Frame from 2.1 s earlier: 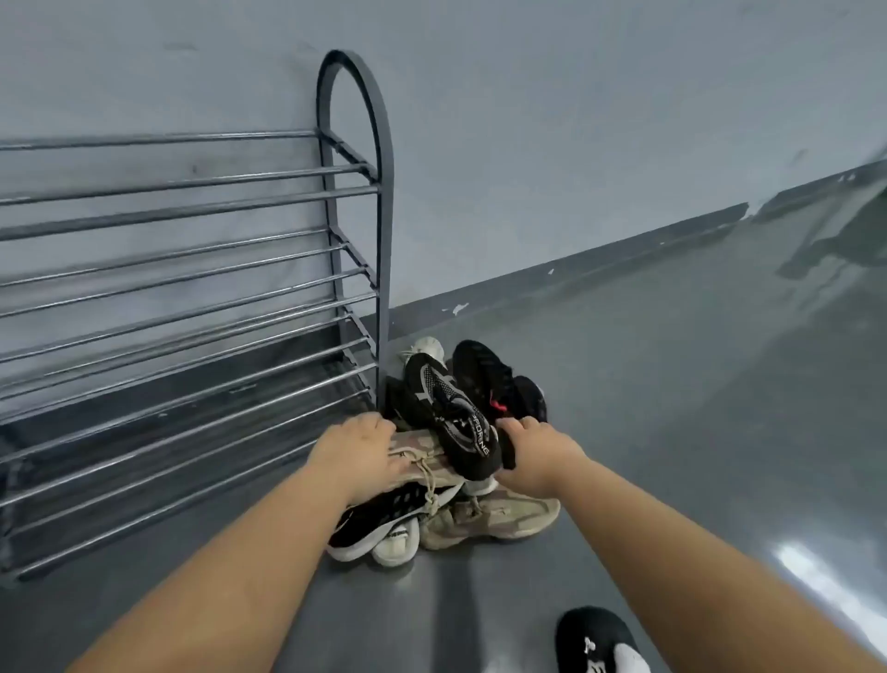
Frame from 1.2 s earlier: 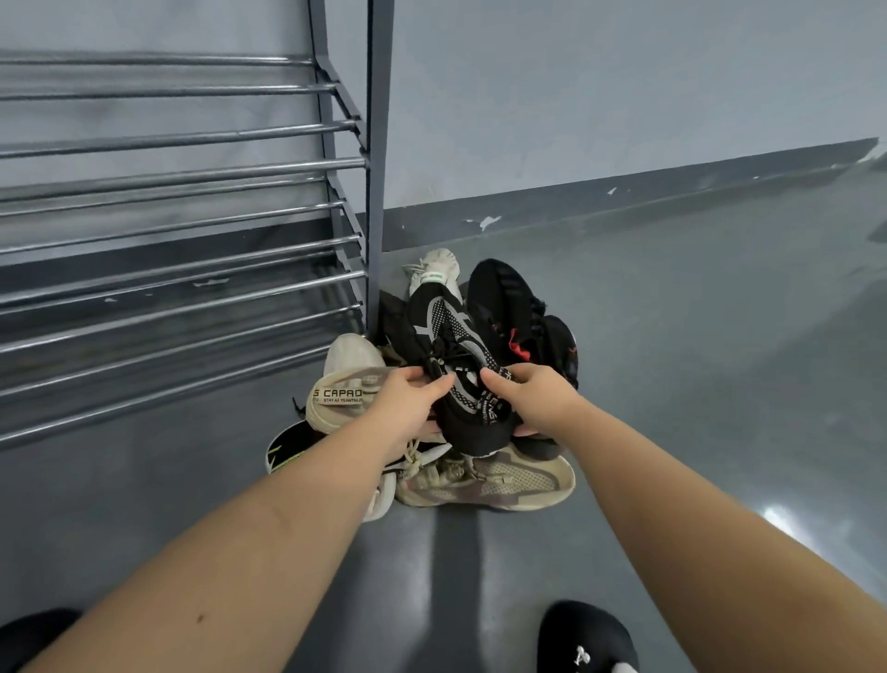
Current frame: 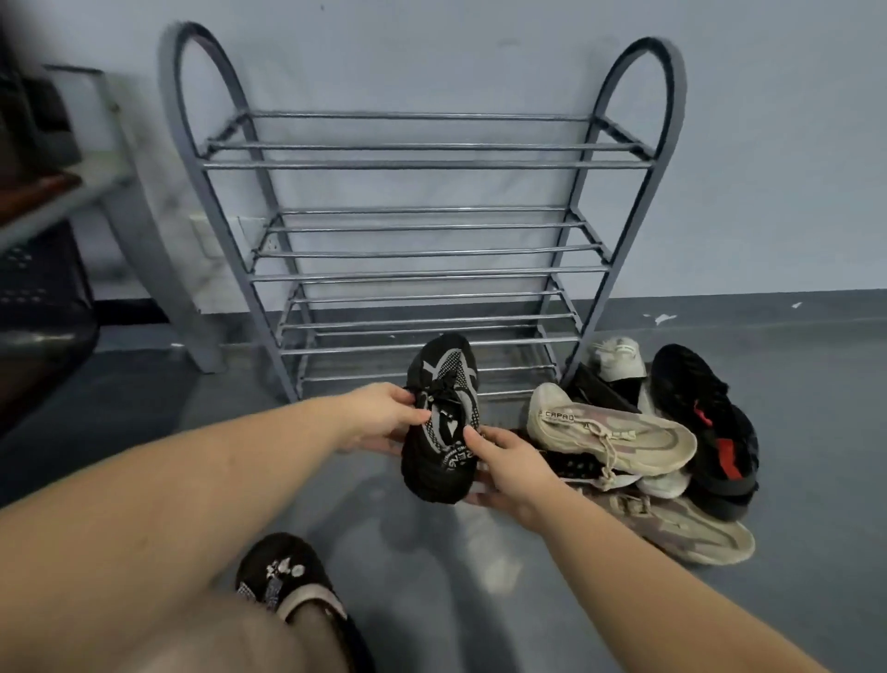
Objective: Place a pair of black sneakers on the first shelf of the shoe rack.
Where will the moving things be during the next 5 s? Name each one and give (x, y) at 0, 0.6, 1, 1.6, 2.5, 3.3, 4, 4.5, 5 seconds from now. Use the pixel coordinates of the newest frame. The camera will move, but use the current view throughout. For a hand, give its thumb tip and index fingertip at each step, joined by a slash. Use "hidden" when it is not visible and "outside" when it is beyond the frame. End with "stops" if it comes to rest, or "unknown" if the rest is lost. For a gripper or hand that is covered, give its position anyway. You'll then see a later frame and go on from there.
black sneaker with gray mesh: (442, 418) (337, 460) (327, 471) (335, 474) stops
beige sneaker: (611, 436) (611, 436) (611, 436) (611, 436) (595, 455) (598, 465) (555, 423) (450, 405) (394, 472)
left hand: (432, 415)/(439, 409) (329, 474)/(324, 466) (316, 494)/(316, 483) (466, 419)/(455, 387) (574, 414)/(551, 394) (577, 430)/(555, 415) (537, 404)/(524, 411) (427, 422)/(428, 431) (385, 463)/(393, 472)
right hand: (459, 430)/(459, 431) (353, 471)/(356, 469) (345, 500)/(346, 491) (491, 439)/(501, 411) (635, 411)/(645, 413) (628, 421)/(647, 427) (592, 368)/(621, 361) (470, 379)/(470, 379) (402, 445)/(413, 427)

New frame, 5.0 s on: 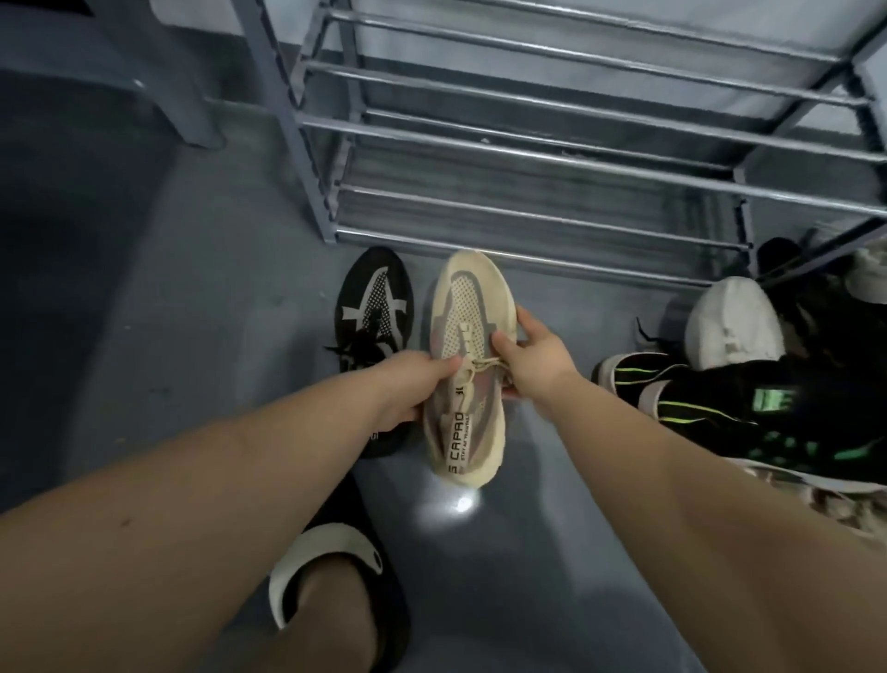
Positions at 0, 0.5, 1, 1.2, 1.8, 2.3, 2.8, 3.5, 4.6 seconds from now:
beige sneaker: (468, 366) (459, 352) (516, 316) stops
black sneaker with green stripes: (773, 423) (773, 423) (773, 423) (763, 418) (760, 420) (779, 429) (746, 465) (568, 412) (558, 396)
left hand: (465, 359)/(471, 371) (460, 354)/(458, 335) (618, 408)/(606, 338) (759, 422)/(750, 346) (796, 415)/(732, 346) (796, 402)/(727, 392) (811, 395)/(771, 417) (564, 332)/(559, 348) (558, 338)/(543, 299)
right hand: (493, 333)/(509, 304) (477, 341)/(488, 326) (770, 408)/(779, 338) (873, 433)/outside outside outside (855, 372)/(838, 388) (617, 274)/(613, 291) (587, 341)/(593, 305)

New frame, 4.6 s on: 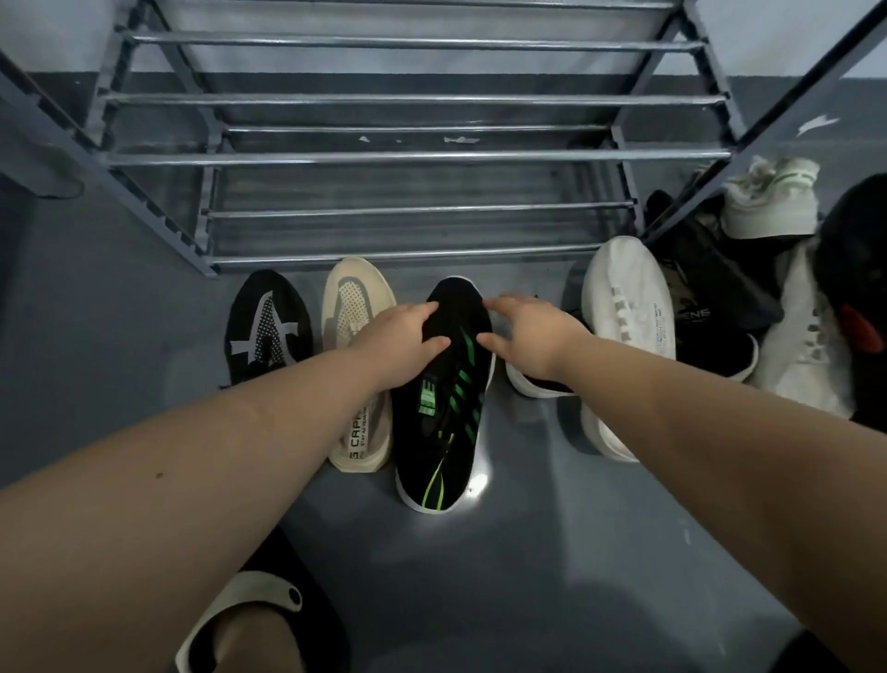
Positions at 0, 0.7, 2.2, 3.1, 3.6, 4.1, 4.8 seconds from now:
white sneaker: (628, 340) (633, 350) (674, 308) (644, 439) (420, 586) (307, 643) (292, 635)
left hand: (449, 332)/(434, 294) (626, 395)/(602, 337) (672, 396)/(654, 397) outside/(596, 644) outside outside outside
right hand: (475, 331)/(482, 291) (655, 412)/(675, 350) (739, 386)/(704, 387) outside/(697, 661) outside outside outside

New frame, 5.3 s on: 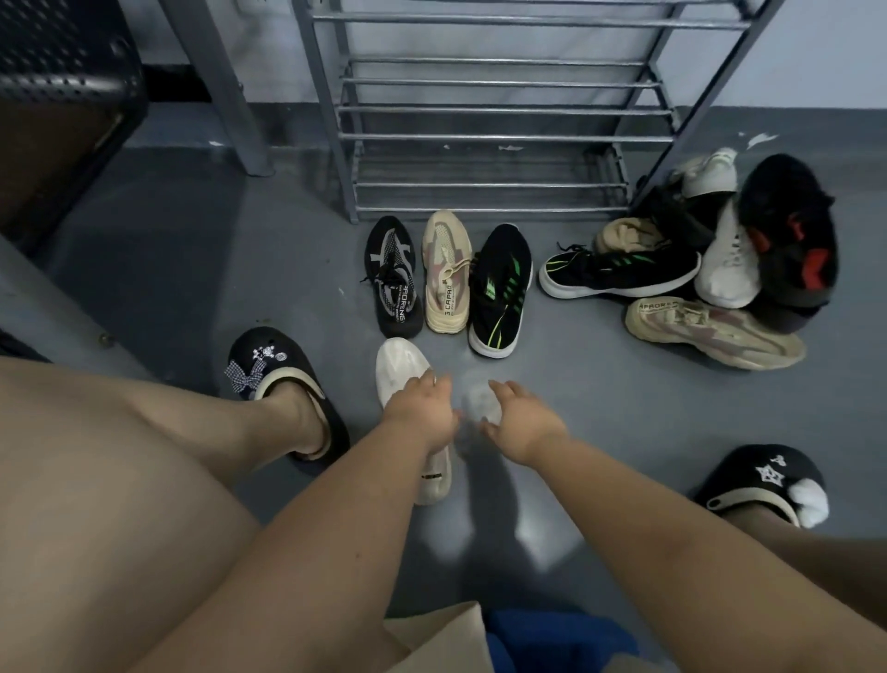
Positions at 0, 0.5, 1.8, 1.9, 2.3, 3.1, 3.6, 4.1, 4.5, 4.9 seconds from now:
black sneaker with green stripes: (619, 271) (619, 271) (611, 273) (607, 276) (611, 279) (603, 299) (584, 296) (529, 304) (487, 314) (466, 288)
left hand: (459, 402)/(445, 366) (593, 359)/(577, 314) (574, 271)/(558, 249) (573, 272)/(558, 253) (574, 266)/(554, 267) (577, 283)/(557, 290) (560, 284)/(547, 284) (510, 303)/(515, 306) (491, 294)/(445, 313) (462, 295)/(457, 305)
right hand: (479, 418)/(493, 376) (633, 364)/(659, 322) (600, 258)/(615, 246) (594, 253)/(606, 242) (595, 251)/(600, 248) (594, 266)/(593, 270) (596, 284)/(614, 277) (538, 312)/(535, 307) (502, 319)/(495, 312) (483, 289)/(477, 281)

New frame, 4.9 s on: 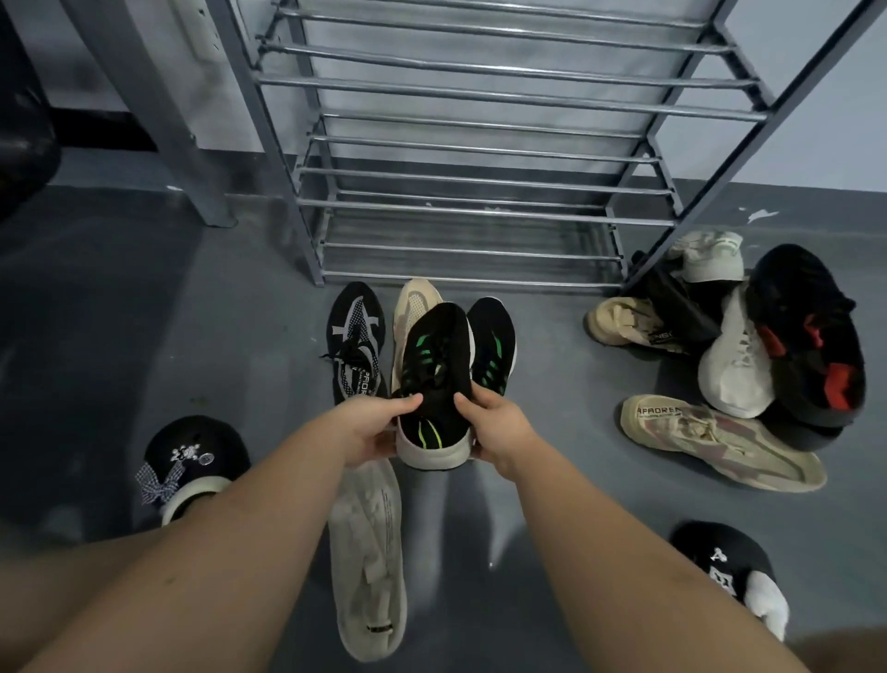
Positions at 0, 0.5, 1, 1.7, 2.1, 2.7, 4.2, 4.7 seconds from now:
black sneaker with green stripes: (491, 347) (491, 347) (477, 367) (485, 366) (508, 360) (588, 191) outside outside
black sneaker with green stripes: (435, 386) (417, 375) (415, 375) (422, 368) (424, 342) (425, 191) outside outside
left hand: (427, 404)/(423, 411) (405, 407)/(398, 396) (408, 408)/(399, 396) (420, 397)/(419, 392) (422, 382)/(422, 375) (424, 240)/(419, 238) outside outside
right hand: (454, 397)/(448, 382) (486, 411)/(493, 430) (456, 413)/(464, 429) (473, 399)/(482, 401) (502, 396)/(501, 394) (594, 272)/(566, 266) outside outside

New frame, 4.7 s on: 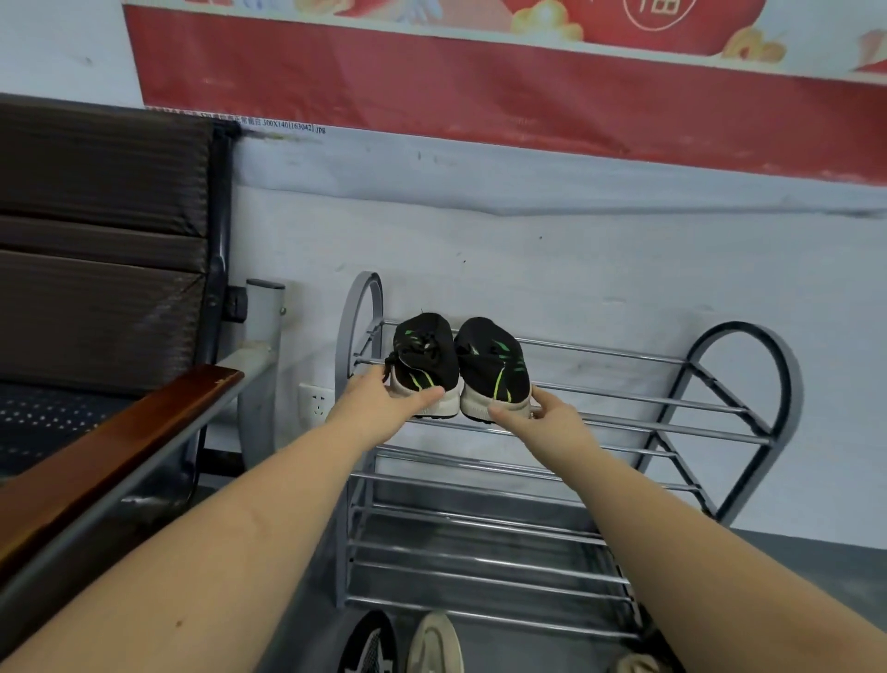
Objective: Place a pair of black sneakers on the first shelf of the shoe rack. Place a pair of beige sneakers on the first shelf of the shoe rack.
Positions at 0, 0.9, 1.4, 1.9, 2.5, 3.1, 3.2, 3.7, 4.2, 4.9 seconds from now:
left hand: (442, 383)/(398, 365) (444, 394)/(383, 342) (684, 580)/(662, 481) outside/(782, 645) outside outside outside outside outside outside
right hand: (490, 403)/(511, 385) (488, 418)/(522, 403) (705, 588)/(738, 504) outside outside outside outside outside outside outside

